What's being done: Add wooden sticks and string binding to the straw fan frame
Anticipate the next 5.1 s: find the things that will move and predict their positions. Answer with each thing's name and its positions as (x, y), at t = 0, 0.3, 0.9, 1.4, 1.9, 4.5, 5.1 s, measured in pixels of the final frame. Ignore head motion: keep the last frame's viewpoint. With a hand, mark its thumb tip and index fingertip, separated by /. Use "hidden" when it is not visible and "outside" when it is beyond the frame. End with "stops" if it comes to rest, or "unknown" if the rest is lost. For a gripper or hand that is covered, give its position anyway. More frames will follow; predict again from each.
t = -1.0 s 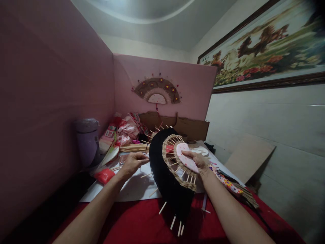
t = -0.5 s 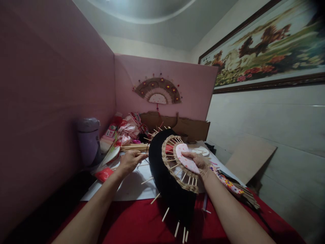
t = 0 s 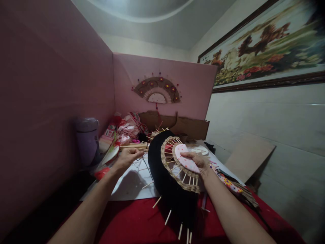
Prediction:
black woven fan with wooden spokes: (169, 172) (168, 174) (169, 174) (170, 172) (166, 177) (184, 135) (189, 130)
black yarn strand: (144, 159) (143, 161) (143, 157) (144, 151) (140, 152) (162, 172) (161, 168)
left hand: (145, 151)/(138, 158) (146, 153)/(138, 158) (145, 150)/(140, 160) (149, 155)/(147, 158) (143, 151)/(138, 155) (163, 175)/(167, 174) (164, 172)/(161, 175)
right hand: (181, 155)/(176, 157) (180, 157)/(176, 159) (182, 158)/(178, 159) (183, 157)/(179, 158) (180, 161)/(174, 161) (196, 140)/(192, 140) (201, 140)/(196, 138)

